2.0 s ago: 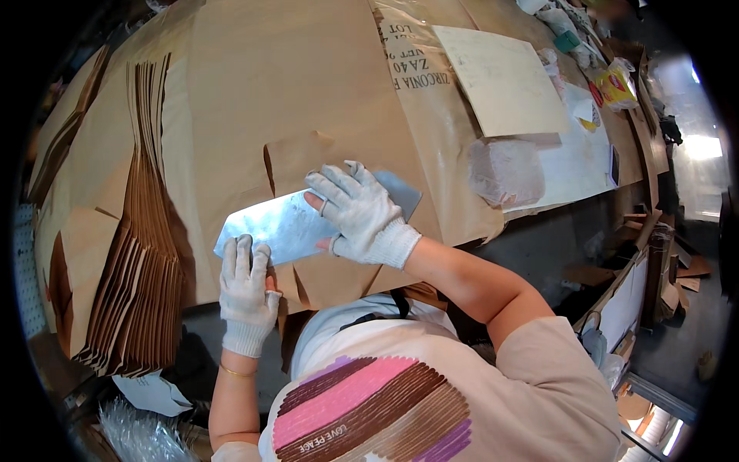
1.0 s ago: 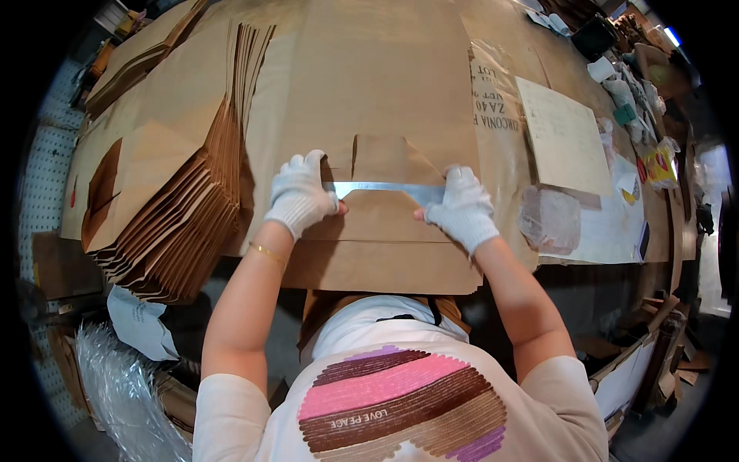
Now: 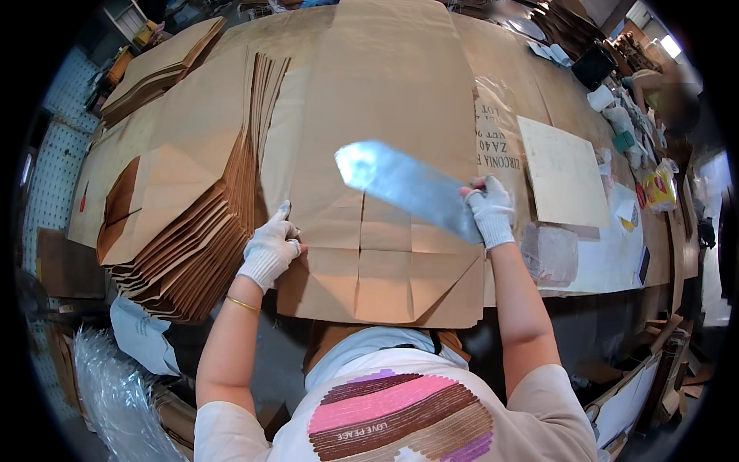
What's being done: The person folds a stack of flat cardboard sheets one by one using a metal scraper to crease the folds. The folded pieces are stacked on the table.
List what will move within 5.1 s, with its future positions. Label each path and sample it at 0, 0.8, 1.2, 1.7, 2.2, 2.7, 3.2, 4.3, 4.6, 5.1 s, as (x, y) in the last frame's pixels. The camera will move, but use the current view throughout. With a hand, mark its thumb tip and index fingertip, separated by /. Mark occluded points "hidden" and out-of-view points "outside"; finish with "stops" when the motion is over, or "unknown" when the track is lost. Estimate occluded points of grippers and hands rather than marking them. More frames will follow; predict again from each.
metal scraper plate: (412, 188) (449, 178) stops
brown paper bag sheet: (387, 162) (173, 174) (189, 142) stops
brown paper bag sheet: hidden (334, 135) (334, 135) (382, 187) (384, 188) (385, 191) (381, 161) stops
left hand: (300, 247)/(292, 242) (129, 238)/(129, 242) (88, 264)/(83, 247) (297, 250)/(288, 221) (295, 253)/(288, 225) (290, 253)/(292, 229) (287, 236)/(285, 245) (341, 230)/(339, 195) (329, 251)/(321, 202) (338, 229)/(329, 185)
right hand: (460, 196)/(473, 183) (217, 207)/(218, 201) (371, 274)/(375, 234) (462, 258)/(481, 249) (477, 251)/(473, 248) (469, 257)/(471, 240) (465, 241)/(466, 236) (383, 238)/(387, 196) (422, 246)/(429, 201) (429, 275)/(433, 234)

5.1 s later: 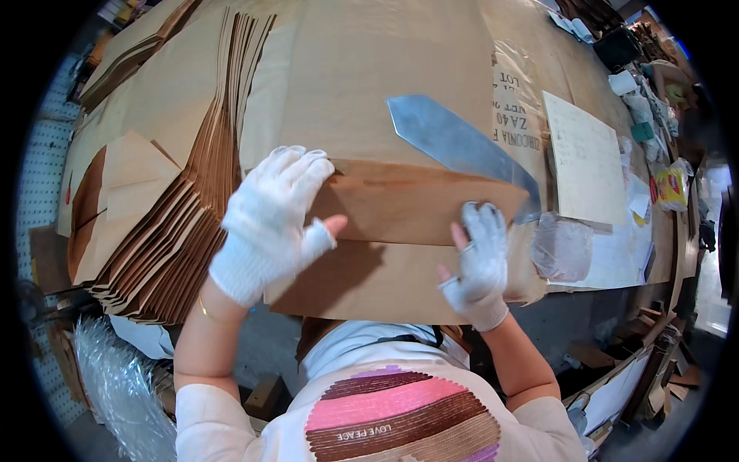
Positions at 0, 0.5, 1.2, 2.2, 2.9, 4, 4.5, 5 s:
metal scraper plate: (470, 149) (470, 149) (470, 149) (470, 149) (470, 149) (470, 149) (457, 146) (363, 236)
brown paper bag sheet: (387, 129) (387, 134) (392, 156) (386, 155) (374, 161) (371, 166) (377, 150) (367, 142)
left hand: (337, 220)/(325, 165) (320, 151)/(324, 122) (409, 285)/(429, 265) (287, 202)/(319, 168) (317, 256)/(307, 204) (332, 256)/(323, 208) (380, 227)/(367, 173) (319, 280)/(313, 245)
right hand: (439, 266)/(448, 223) (363, 298)/(360, 282) (527, 247)/(483, 214) (422, 257)/(442, 211) (381, 257)/(373, 216) (375, 172)/(379, 151) (497, 163)/(514, 161) (417, 212)/(426, 207)

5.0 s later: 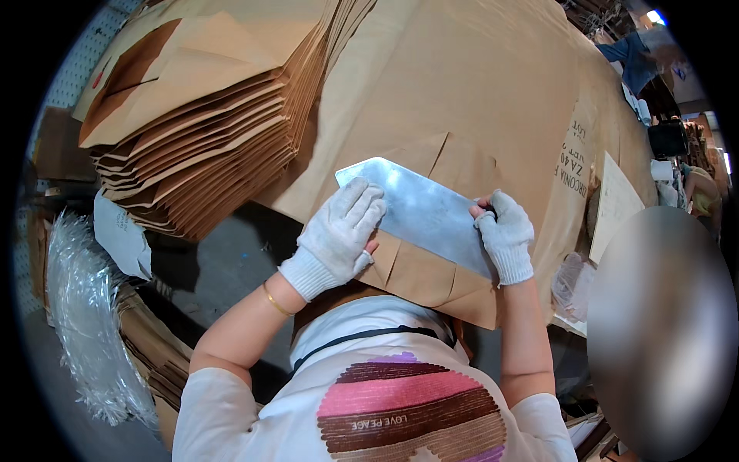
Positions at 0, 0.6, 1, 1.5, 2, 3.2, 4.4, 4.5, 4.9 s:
metal scraper plate: (421, 214) (443, 224) (440, 220) (435, 216) (445, 193) (539, 177) stops
brown paper bag sheet: (462, 129) (461, 149) (456, 146) (466, 136) (464, 137) (448, 112) (266, 12) stops
left hand: (365, 240)/(378, 202) (357, 242)/(377, 204) (359, 244)/(378, 205) (368, 229)/(383, 216) (399, 187)/(398, 135) (348, 157)/(347, 155) (306, 199)/(318, 158) (351, 190)/(372, 160) (357, 180)/(376, 152)
right hand: (477, 211)/(485, 210) (425, 252)/(450, 206) (421, 249)/(445, 201) (477, 263)/(483, 260) (476, 231)/(509, 205) (508, 244)/(520, 231) (502, 264)/(530, 249) (506, 261)/(531, 248) (512, 252)/(522, 251)

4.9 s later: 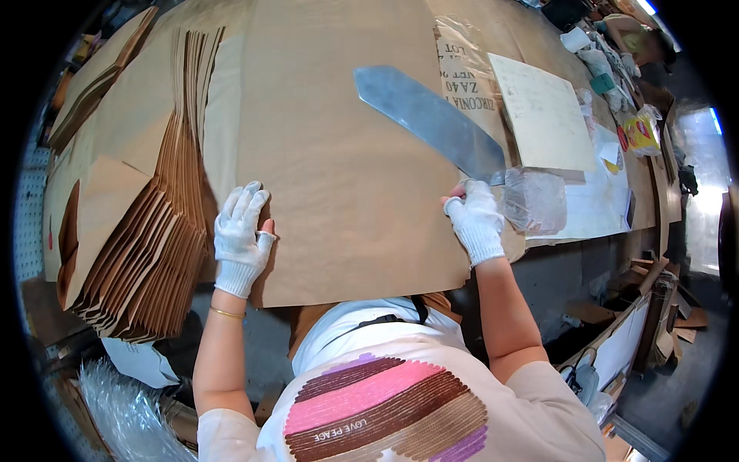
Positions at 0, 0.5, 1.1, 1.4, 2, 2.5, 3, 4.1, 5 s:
brown paper bag sheet: (346, 144) (343, 146) (333, 111) (326, 106) (338, 111) (336, 117) (330, 108) (365, 133) (346, 134)
left hand: (266, 223)/(265, 193) (246, 230)/(258, 207) (253, 211)/(246, 223) (257, 200)/(252, 218) (288, 192)/(269, 166) (290, 219)/(264, 166) (303, 217)/(271, 160) (409, 249)/(423, 225) (293, 180)/(321, 128)
right hand: (446, 202)/(458, 194) (458, 201)/(456, 189) (450, 185)/(454, 183) (458, 193)/(470, 188) (387, 201)/(391, 154) (418, 201)/(428, 147) (385, 245)/(380, 191) (489, 196)/(443, 171) (409, 232)/(417, 184)

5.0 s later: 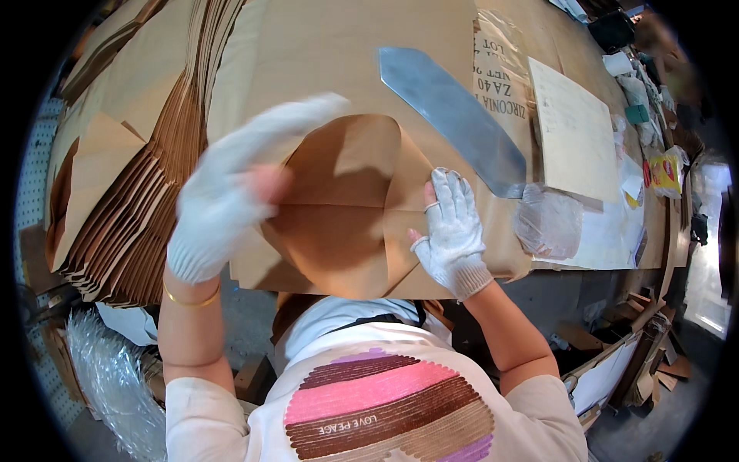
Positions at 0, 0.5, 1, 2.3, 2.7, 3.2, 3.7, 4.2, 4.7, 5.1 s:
metal scraper plate: (455, 117) (455, 117) (455, 117) (449, 110) (368, 167) (339, 202) (349, 196) (347, 201) (348, 179) (355, 173)
brown paper bag sheet: (358, 118) (345, 127) (326, 120) (347, 126) (347, 102) (333, 106) (350, 119) (345, 117) (355, 109) (356, 101)
left hand: (273, 175)/(324, 111) (252, 221)/(255, 166) (183, 215)/(218, 170) (307, 244)/(291, 179) (332, 196)/(315, 152) (289, 252)/(285, 216) (281, 251)/(283, 210) (283, 264)/(292, 223) (305, 219)/(290, 201) (305, 188)/(297, 160)
right hand: (411, 231)/(428, 182) (379, 192)/(383, 144) (311, 231)/(298, 214) (460, 122)/(491, 104) (444, 158)/(452, 152) (391, 177)/(398, 170) (351, 227)/(354, 175) (389, 205)/(380, 181) (408, 229)/(429, 207) (398, 187)/(418, 160)

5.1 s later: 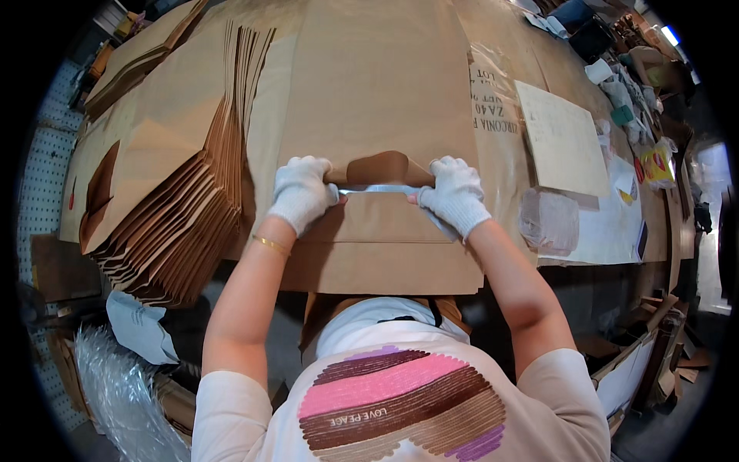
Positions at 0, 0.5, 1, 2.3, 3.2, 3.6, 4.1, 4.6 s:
metal scraper plate: (379, 191) (378, 210) (427, 130) (432, 133) stops
brown paper bag sheet: (379, 129) (382, 126) (360, 130) (274, 91) (160, 126) (176, 117) (162, 134) (162, 134)
left hand: (337, 203)/(329, 179) (360, 232)/(368, 190) (293, 224)/(284, 210) (150, 101)/(151, 99) (113, 228)/(118, 215) (116, 216)/(122, 207) (84, 243)/(79, 235) (301, 228)/(302, 193)
right hand: (416, 202)/(432, 178) (400, 233)/(403, 193) (461, 150)/(471, 142) (372, 160)/(383, 159) (202, 174)/(231, 181) (210, 172)/(243, 157) (202, 201)/(228, 176) (443, 221)/(463, 189)

